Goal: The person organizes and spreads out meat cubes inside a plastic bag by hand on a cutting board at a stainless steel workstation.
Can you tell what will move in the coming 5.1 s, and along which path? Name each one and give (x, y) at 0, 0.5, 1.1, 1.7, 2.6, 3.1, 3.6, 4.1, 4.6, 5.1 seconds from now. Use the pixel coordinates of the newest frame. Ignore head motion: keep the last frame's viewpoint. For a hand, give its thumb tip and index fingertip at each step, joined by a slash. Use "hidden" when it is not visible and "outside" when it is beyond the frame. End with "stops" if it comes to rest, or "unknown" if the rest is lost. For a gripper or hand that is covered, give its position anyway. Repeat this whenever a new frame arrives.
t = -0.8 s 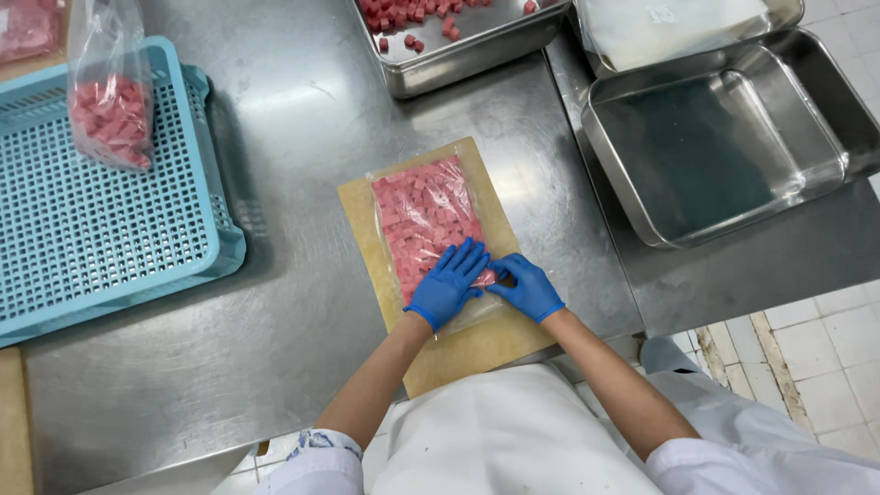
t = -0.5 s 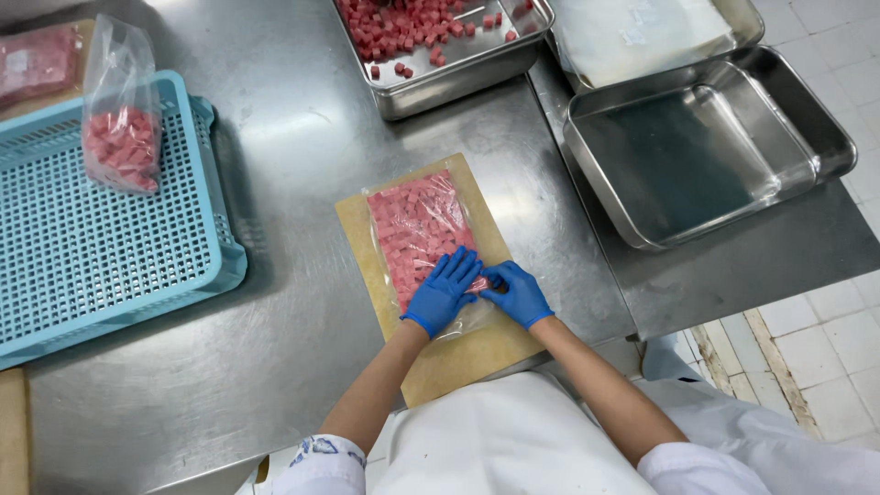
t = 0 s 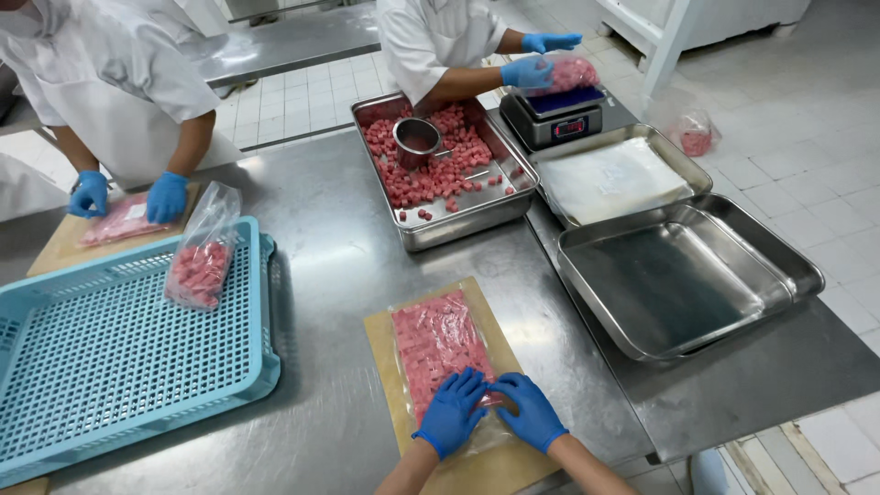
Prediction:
left hand: (488, 406)/(487, 381) (486, 411)/(483, 375) (450, 458)/(457, 419) (466, 424)/(476, 382) (466, 426)/(474, 384) (474, 417)/(477, 371) (491, 408)/(496, 365) (502, 398)/(506, 363) (481, 429)/(492, 393) (435, 464)/(439, 433)
right hand: (493, 407)/(488, 386) (485, 407)/(480, 384) (510, 426)/(485, 416) (497, 402)/(493, 395) (497, 403)/(496, 384) (489, 393)/(490, 385) (527, 408)/(528, 395) (494, 394)/(499, 385) (513, 407)/(507, 401) (512, 411)/(508, 410)

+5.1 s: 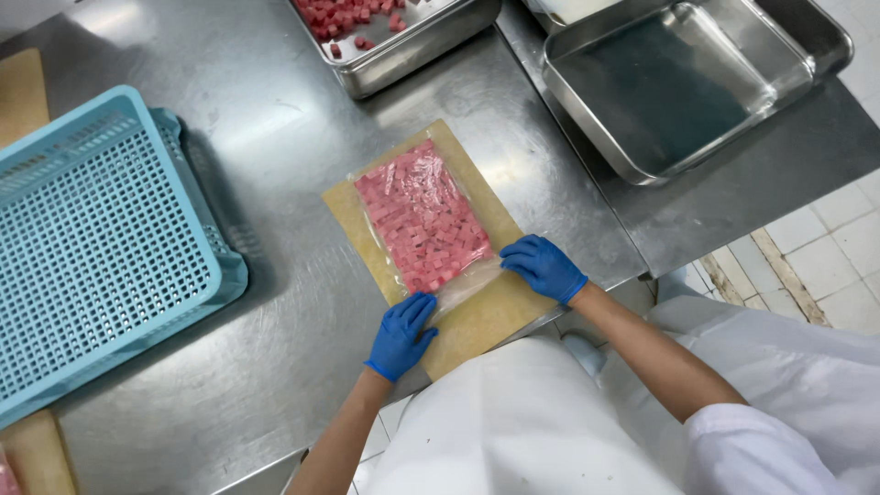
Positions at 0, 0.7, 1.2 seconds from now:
left hand: (437, 329)/(436, 301) (401, 290)/(406, 294) (384, 283)/(387, 290)
right hand: (508, 266)/(503, 265) (487, 242)/(488, 246) (459, 266)/(439, 261)

